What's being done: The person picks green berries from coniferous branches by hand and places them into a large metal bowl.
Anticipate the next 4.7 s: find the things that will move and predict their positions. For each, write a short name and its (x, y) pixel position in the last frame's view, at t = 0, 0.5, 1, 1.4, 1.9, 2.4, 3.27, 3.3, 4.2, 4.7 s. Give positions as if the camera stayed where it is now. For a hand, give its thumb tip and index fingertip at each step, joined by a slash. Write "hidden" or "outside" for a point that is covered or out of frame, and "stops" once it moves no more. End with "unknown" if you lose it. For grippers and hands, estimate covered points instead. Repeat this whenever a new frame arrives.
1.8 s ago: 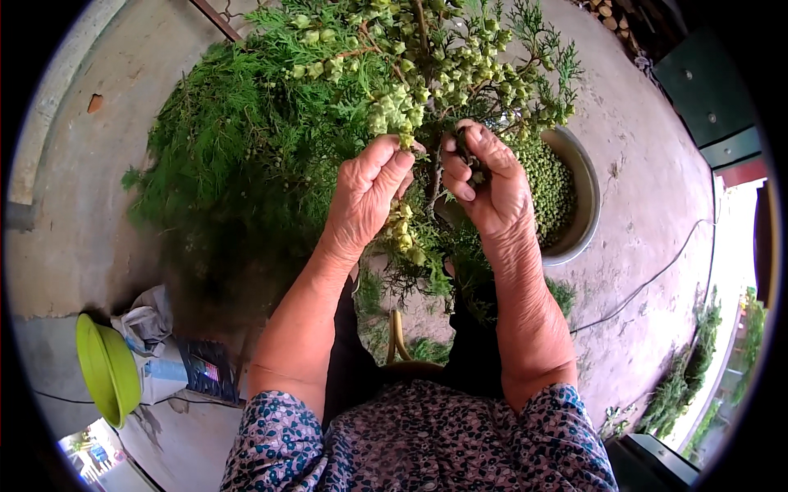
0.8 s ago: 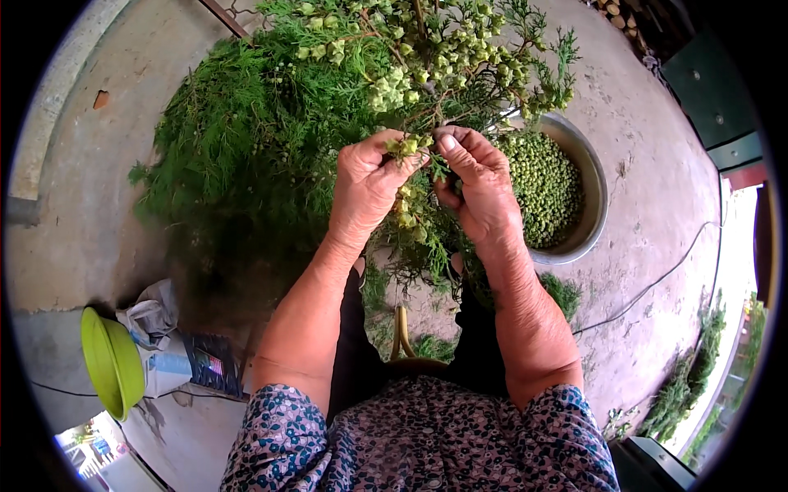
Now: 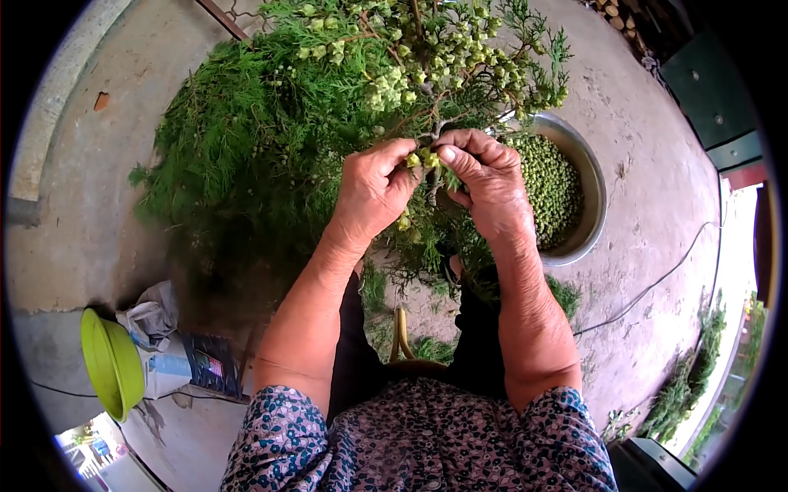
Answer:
conifer branch with green berries: (431, 86) (437, 90) (436, 93) (436, 93) (438, 94) (431, 91) (429, 101) (435, 101) (433, 105) (441, 99)
handful of green berries: hidden (461, 164) (461, 164) (461, 164) hidden hidden (588, 182) (595, 186) hidden hidden
left hand: (420, 159)/(417, 144) (422, 164)/(422, 148) (429, 173)/(426, 158) (428, 169)/(425, 162) (430, 169)/(424, 166) (428, 166)/(423, 167) (374, 139)/(384, 153) (373, 137)/(384, 153) (356, 162)/(373, 172) (379, 179)/(392, 179)
right hand: (442, 150)/(438, 148) (468, 137)/(461, 134) (448, 145)/(439, 148) (471, 129)/(457, 137) (448, 142)/(438, 159) (439, 147)/(432, 157) (602, 163)/(591, 160) (610, 166)/(600, 162) (442, 188)/(433, 180) (408, 168)/(403, 152)

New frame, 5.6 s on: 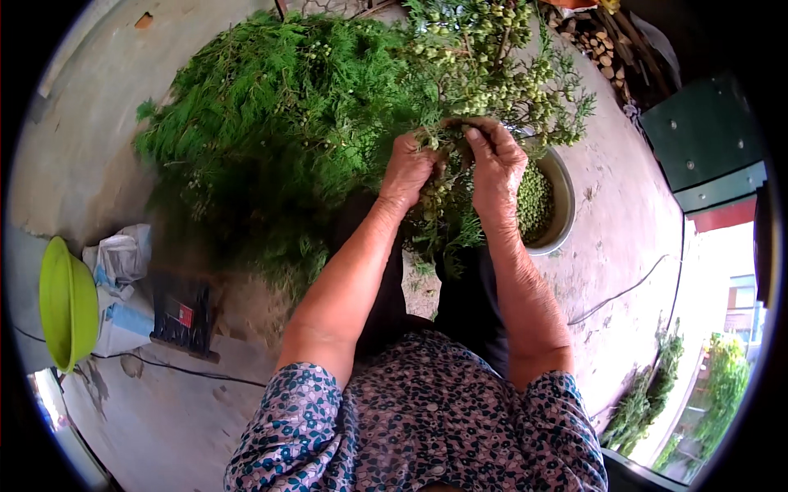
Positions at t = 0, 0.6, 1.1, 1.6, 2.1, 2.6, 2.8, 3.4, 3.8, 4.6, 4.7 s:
conifer branch with green berries: (480, 93) (517, 117) (497, 106) (512, 113) (509, 109) (509, 111) (509, 112) (503, 111) (499, 109) (490, 67) (493, 66)
left hand: (443, 146)/(452, 123) (478, 151)/(483, 142) (457, 139)/(459, 133) (467, 149)/(472, 130) (469, 150)/(472, 143) (477, 154)/(473, 150) (473, 147)/(470, 148) (472, 145)/(469, 152) (472, 138)/(468, 150) (464, 92)/(455, 108) (467, 90)/(459, 105)
right hand: (468, 134)/(466, 128) (490, 147)/(489, 140) (476, 129)/(466, 128) (482, 138)/(478, 130) (511, 132)/(499, 130) (477, 147)/(489, 137) (487, 142)/(484, 141) (489, 140)/(482, 139) (492, 140)/(482, 139) (477, 92)/(469, 100) (478, 93)/(471, 101)

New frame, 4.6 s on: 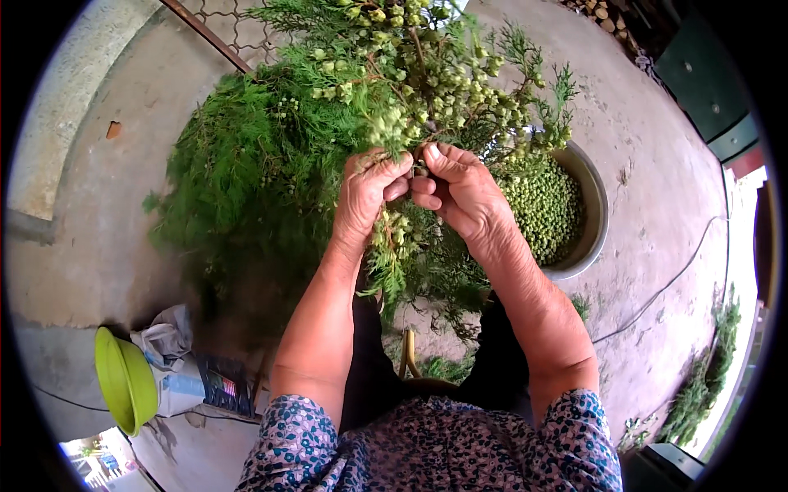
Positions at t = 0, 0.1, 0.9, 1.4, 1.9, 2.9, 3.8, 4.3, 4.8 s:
conifer branch with green berries: (436, 101) (440, 98) (448, 105) (456, 107) (450, 111) (453, 115) (458, 122) (458, 112) (459, 104)
handful of green berries: hidden hidden hidden (442, 161) (450, 164) (463, 170) hidden hidden hidden
left hand: (409, 152)/(405, 174) (411, 149)/(409, 169) (417, 165)/(412, 171) (430, 165)/(427, 187) (431, 180)/(417, 187) (389, 150)/(409, 169) (403, 157)/(413, 157) (421, 190)/(429, 176) (425, 175)/(427, 163)
right hand: (428, 143)/(420, 157) (430, 143)/(423, 157) (415, 156)/(417, 156) (462, 145)/(450, 147) (434, 168)/(431, 154) (484, 142)/(462, 152) (427, 191)/(428, 204) (445, 173)/(440, 182) (449, 167)/(440, 164)

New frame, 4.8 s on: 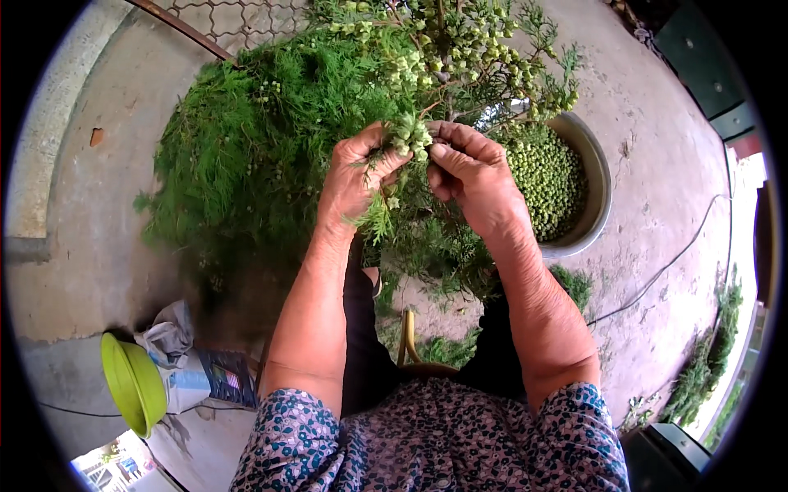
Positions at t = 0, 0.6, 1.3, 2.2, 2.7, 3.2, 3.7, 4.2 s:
conifer branch with green berries: (445, 74) (453, 83) stops
handful of green berries: hidden hidden (434, 162) (433, 172) (432, 178) hidden hidden hidden
left hand: (410, 154)/(412, 141) (405, 146)/(410, 145) (404, 147)/(408, 142) (394, 148)/(400, 154) (391, 149)/(389, 159) stops

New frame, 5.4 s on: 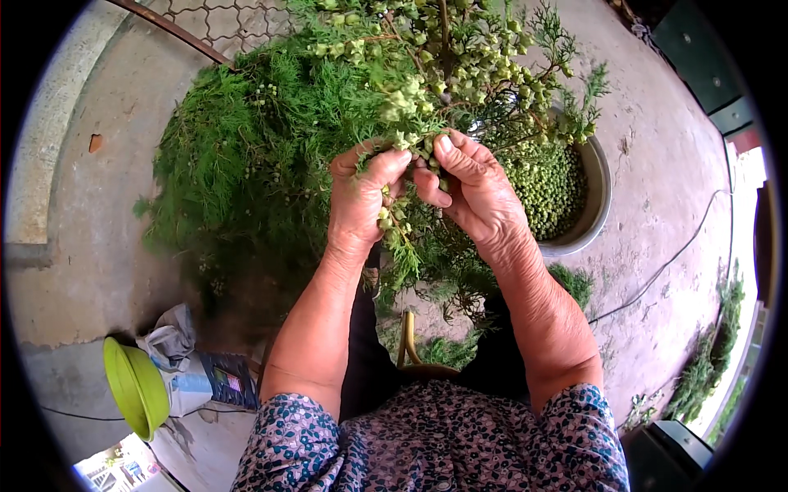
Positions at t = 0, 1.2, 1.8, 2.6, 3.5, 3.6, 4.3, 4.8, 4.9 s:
conifer branch with green berries: (447, 89) (440, 89) (446, 93) (447, 89) (430, 91) (429, 92) (433, 85) (446, 80) (451, 81)
handful of green berries: (432, 169) hidden (485, 148) (457, 184) (587, 117) (587, 117) hidden hidden hidden
left hand: (400, 152)/(405, 146) (399, 162)/(403, 151) (407, 169)/(411, 158) (426, 163)/(421, 163) (375, 135)/(380, 137) (373, 135)/(379, 136) (372, 125)/(393, 126) (375, 126)/(400, 116) (370, 121)/(402, 114)
right hand: (443, 136)/(431, 146) (437, 154)/(430, 141) (495, 129)/(479, 116) (440, 148)/(437, 152) (635, 120)/(600, 115) (634, 121)/(601, 116) (473, 146)/(462, 141) (432, 155)/(428, 130) (436, 151)/(428, 125)

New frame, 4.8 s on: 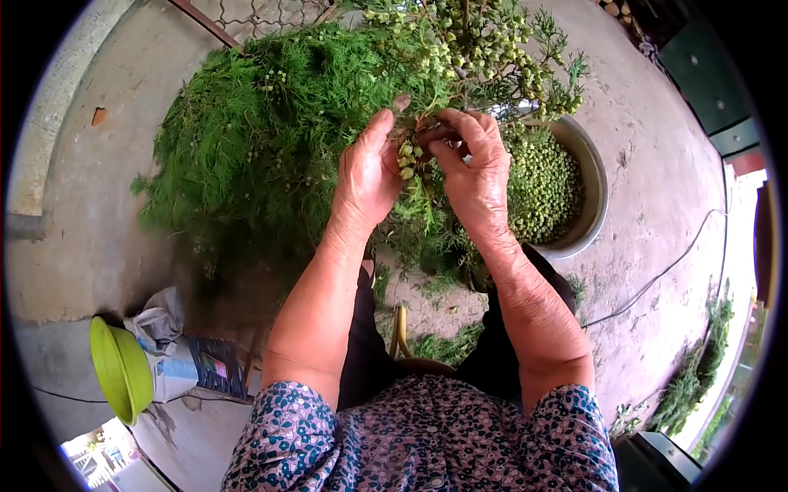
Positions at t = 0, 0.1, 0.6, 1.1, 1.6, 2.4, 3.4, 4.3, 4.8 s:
conifer branch with green berries: (463, 76) (468, 78) (474, 84) (473, 86) (488, 82) (480, 81) (501, 88) (485, 113) (486, 115)
left hand: (391, 114)/(414, 108) (387, 109)/(417, 106) (359, 105)/(410, 108) (347, 104)/(414, 101) (394, 131)/(393, 118) (417, 131)/(415, 118) (442, 147)/(441, 131) (440, 174)/(447, 167) (440, 180)/(441, 160)
right hand: (443, 147)/(443, 122) (448, 143)/(443, 118) (450, 129)/(446, 130) (444, 143)/(433, 129) (431, 138)/(440, 121) (439, 147)/(443, 127) (506, 126)/(491, 124) (467, 183)/(465, 163) (464, 190)/(478, 178)

